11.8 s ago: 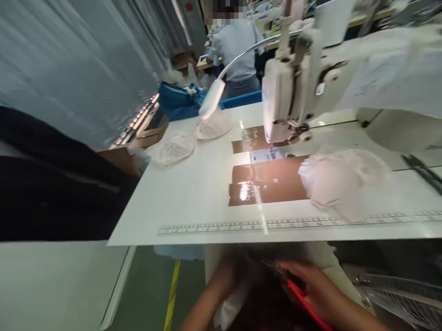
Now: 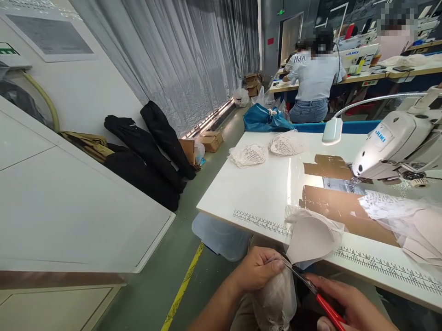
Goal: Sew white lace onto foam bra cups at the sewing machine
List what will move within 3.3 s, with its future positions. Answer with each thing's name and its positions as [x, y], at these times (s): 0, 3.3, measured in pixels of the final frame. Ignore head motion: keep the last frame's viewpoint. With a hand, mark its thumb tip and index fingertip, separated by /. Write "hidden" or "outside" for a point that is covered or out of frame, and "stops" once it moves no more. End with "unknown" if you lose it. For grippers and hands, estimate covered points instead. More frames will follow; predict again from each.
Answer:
red-handled scissors: [318, 296] [347, 323]
foam bra cup with white lace: [276, 299] [295, 316]
left hand: [286, 264]/[286, 273] [309, 294]/[315, 300]
right hand: [314, 319]/[294, 277] outside/[320, 309]

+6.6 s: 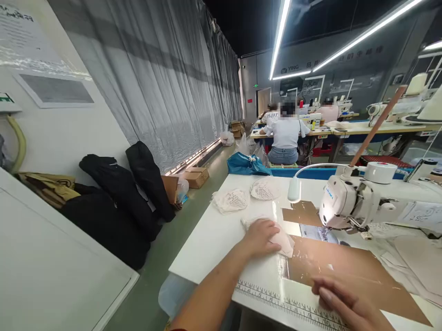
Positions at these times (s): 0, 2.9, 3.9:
foam bra cup with white lace: [271, 235] [232, 233] [232, 233]
foam bra cup with white lace: hidden outside [355, 296]
left hand: [282, 252]/[282, 232] [341, 329]/outside [316, 275]/[319, 279]

